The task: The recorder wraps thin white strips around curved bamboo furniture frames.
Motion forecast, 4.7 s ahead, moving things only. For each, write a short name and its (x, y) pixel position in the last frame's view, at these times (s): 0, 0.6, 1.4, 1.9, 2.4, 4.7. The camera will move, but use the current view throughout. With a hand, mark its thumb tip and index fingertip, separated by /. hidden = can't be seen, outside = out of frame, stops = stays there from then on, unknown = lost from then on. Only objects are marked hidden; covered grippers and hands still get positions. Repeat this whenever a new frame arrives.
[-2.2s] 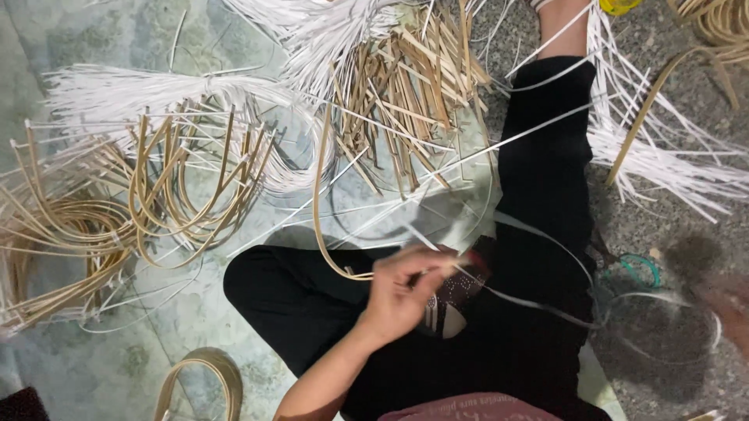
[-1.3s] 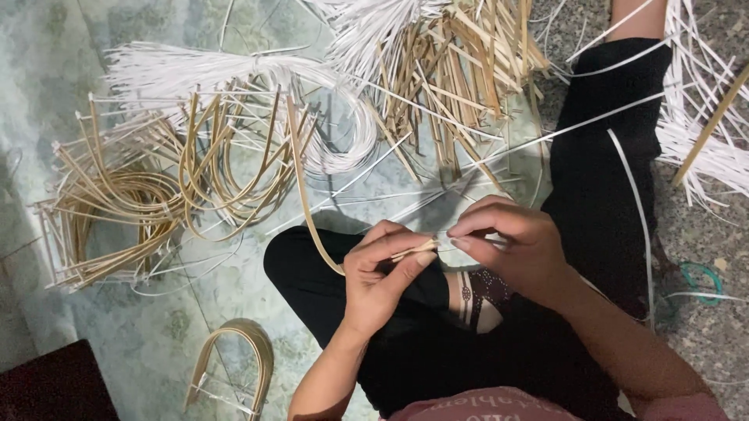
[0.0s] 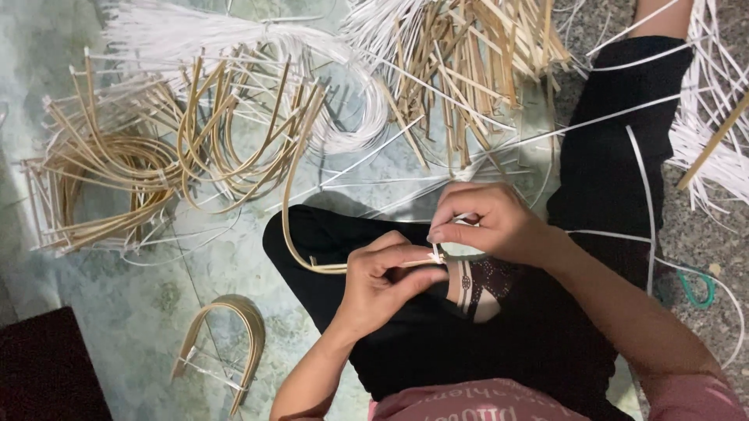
curved bamboo frame: (288, 240) (294, 240) (300, 235) (305, 238) (281, 244) (435, 156)
thin white wrapping strip: (609, 235) (590, 224) (530, 270) (538, 286) (555, 307) (599, 271)
left hand: (435, 272)/(434, 254) (425, 272)/(426, 262) (437, 268)/(439, 258) (441, 275)/(449, 261) (436, 279)/(434, 264) (374, 214)/(372, 200)
right hand: (437, 239)/(437, 232) (430, 228)/(446, 221) (438, 225)/(435, 236) (445, 239)/(448, 254) (443, 266)/(436, 278) (696, 222)/(687, 204)

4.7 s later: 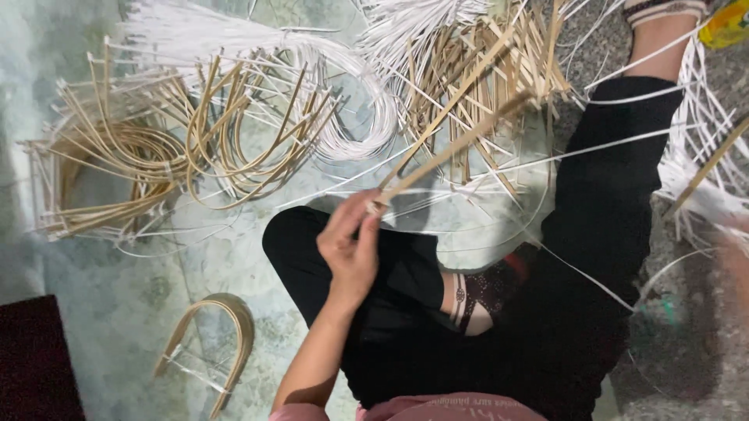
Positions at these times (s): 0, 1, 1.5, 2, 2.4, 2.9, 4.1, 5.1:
curved bamboo frame: (439, 158) (414, 159) (437, 202) (440, 194) (426, 165) (438, 205) (440, 206) (426, 169)
thin white wrapping strip: (591, 278) (583, 245) (475, 157) (592, 195) (615, 159) (462, 155) (486, 159) (578, 149)
left hand: (376, 210)/(375, 197) (408, 240)/(405, 223) (396, 224)/(395, 213) (400, 229)/(404, 217) (409, 233)/(411, 214) (396, 225)/(401, 215) (402, 228)/(405, 214) (416, 232)/(411, 217)
right hand: (685, 239)/(677, 221) (409, 225)/(417, 213) (536, 119)/(538, 139) (426, 245)/(430, 232) (412, 213)/(420, 203) (509, 120)/(502, 124) (528, 133)/(531, 138) (416, 205)/(422, 196)

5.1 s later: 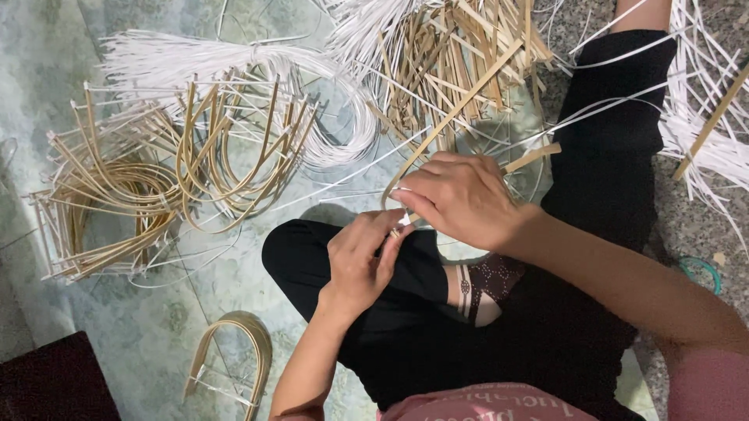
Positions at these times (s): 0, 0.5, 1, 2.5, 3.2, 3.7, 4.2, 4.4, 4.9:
curved bamboo frame: (407, 164) (410, 183) (400, 128) (514, 293) (492, 276) (464, 223) (479, 215) (496, 253) (464, 198)
thin white wrapping strip: (562, 124) (609, 96) (634, 239) (477, 204) (695, 245) (677, 319) (627, 378) (623, 415) (479, 312)
left hand: (405, 229)/(397, 215) (364, 213)/(363, 203) (349, 187)/(352, 169) (447, 297)/(453, 283) (435, 291)/(444, 280) (418, 248)/(424, 237) (429, 237)/(445, 224) (445, 267)/(463, 254) (411, 233)/(419, 218)
right hand: (402, 201)/(408, 191) (682, 67)/(685, 68) unknown

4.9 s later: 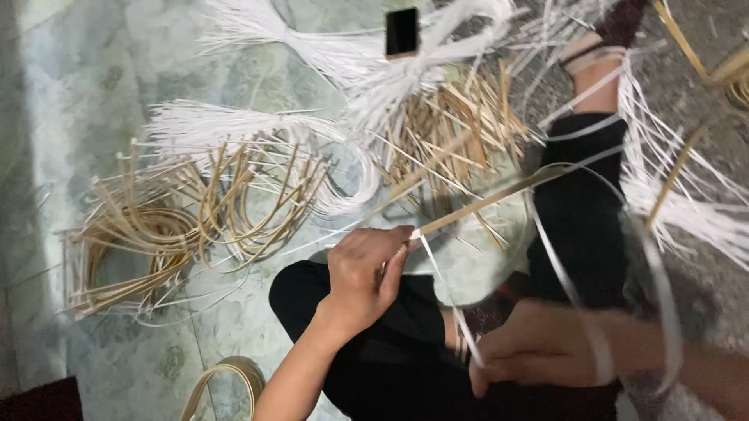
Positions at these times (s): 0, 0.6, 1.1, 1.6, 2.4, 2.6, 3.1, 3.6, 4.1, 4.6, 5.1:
curved bamboo frame: (442, 221) (470, 264) (468, 274) (466, 259) (327, 176) (320, 170) (342, 137) (359, 138) (451, 189) (456, 243) (469, 249)
thin white wrapping strip: (459, 316) (473, 333) (534, 258) (525, 319) (524, 340) (574, 324) (457, 221) (565, 282) (449, 236) (456, 213) (462, 214)
left hand: (403, 249)/(409, 236) (424, 272)/(428, 262) (424, 283)/(428, 270) (423, 272)/(433, 250) (295, 223)/(296, 206) (297, 211)/(294, 194) (320, 177)/(322, 159) (327, 192)/(331, 159) (417, 218)/(426, 188) (427, 258)/(426, 243) (434, 264)/(438, 244)
right hand: (489, 358)/(491, 378) (492, 389)/(490, 400) (476, 277)/(472, 272) (478, 364)/(489, 367) (612, 294)/(583, 309) (705, 255)/(659, 257) (518, 275)/(506, 261) outside/(735, 229) (461, 247)/(448, 244) (480, 224)/(468, 227) (487, 195)/(482, 201)

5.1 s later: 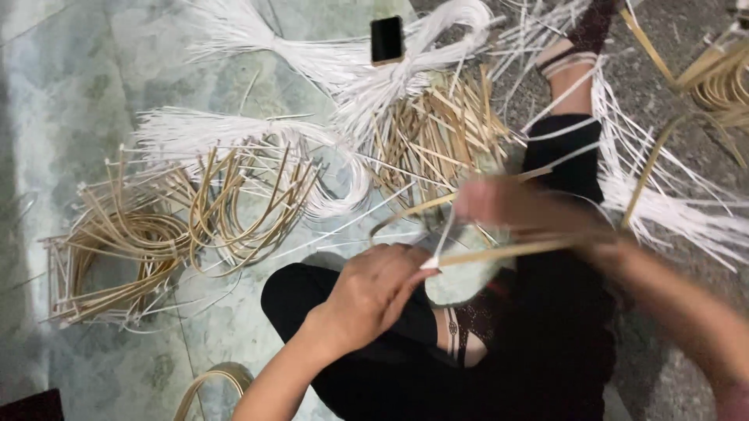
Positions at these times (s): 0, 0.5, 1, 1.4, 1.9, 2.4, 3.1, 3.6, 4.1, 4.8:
curved bamboo frame: (456, 260) (468, 267) (455, 266) (453, 272) (467, 288) (342, 256) (406, 213) (409, 249) (403, 238) (394, 246)
thin white wrapping strip: (448, 226) (456, 238) (448, 229) (468, 238) (474, 203) (462, 222) (423, 289) (424, 229) (472, 202) (406, 296)
left hand: (424, 275)/(427, 256) (435, 280)/(437, 259) (431, 280)/(423, 261) (436, 276)/(424, 268) (457, 298)/(443, 280) (424, 266)/(423, 243) (376, 246)/(382, 218) (401, 259)/(398, 244) (386, 256)/(391, 233) (372, 271)/(381, 242)
right hand: (471, 205)/(466, 212) (474, 256)/(466, 238) (494, 213)/(471, 227) (497, 218)/(489, 231) (503, 139)/(498, 163) (490, 219)/(481, 232) (445, 323)/(452, 323) (441, 217)/(440, 222) (412, 267)/(399, 257) (432, 339)/(430, 337)

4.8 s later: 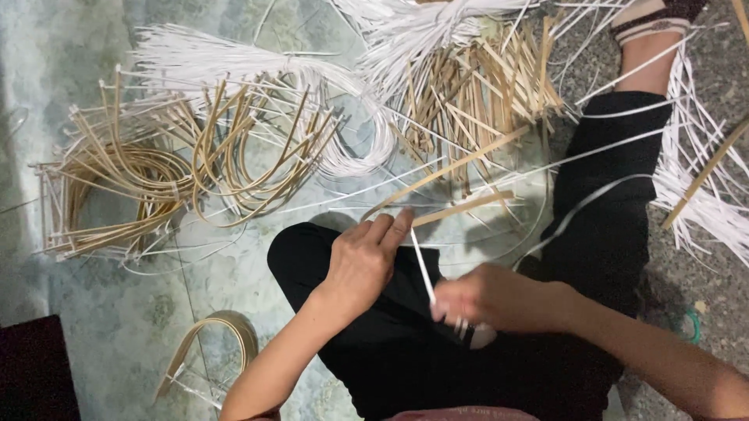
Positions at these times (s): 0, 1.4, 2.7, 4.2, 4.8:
curved bamboo frame: (421, 220) (425, 242) (427, 247) (430, 235) (422, 227)
thin white wrapping strip: (426, 275) (570, 198) (438, 207) (578, 208) (426, 282)
left hand: (392, 243)/(407, 214) (419, 251)/(409, 236) (418, 258)/(415, 239) (407, 248)/(411, 229) (396, 253)/(407, 218)
right hand: (447, 321)/(443, 317) (452, 249)/(448, 251) (457, 182)/(454, 195) (449, 271)/(441, 254) (447, 309)/(444, 321)

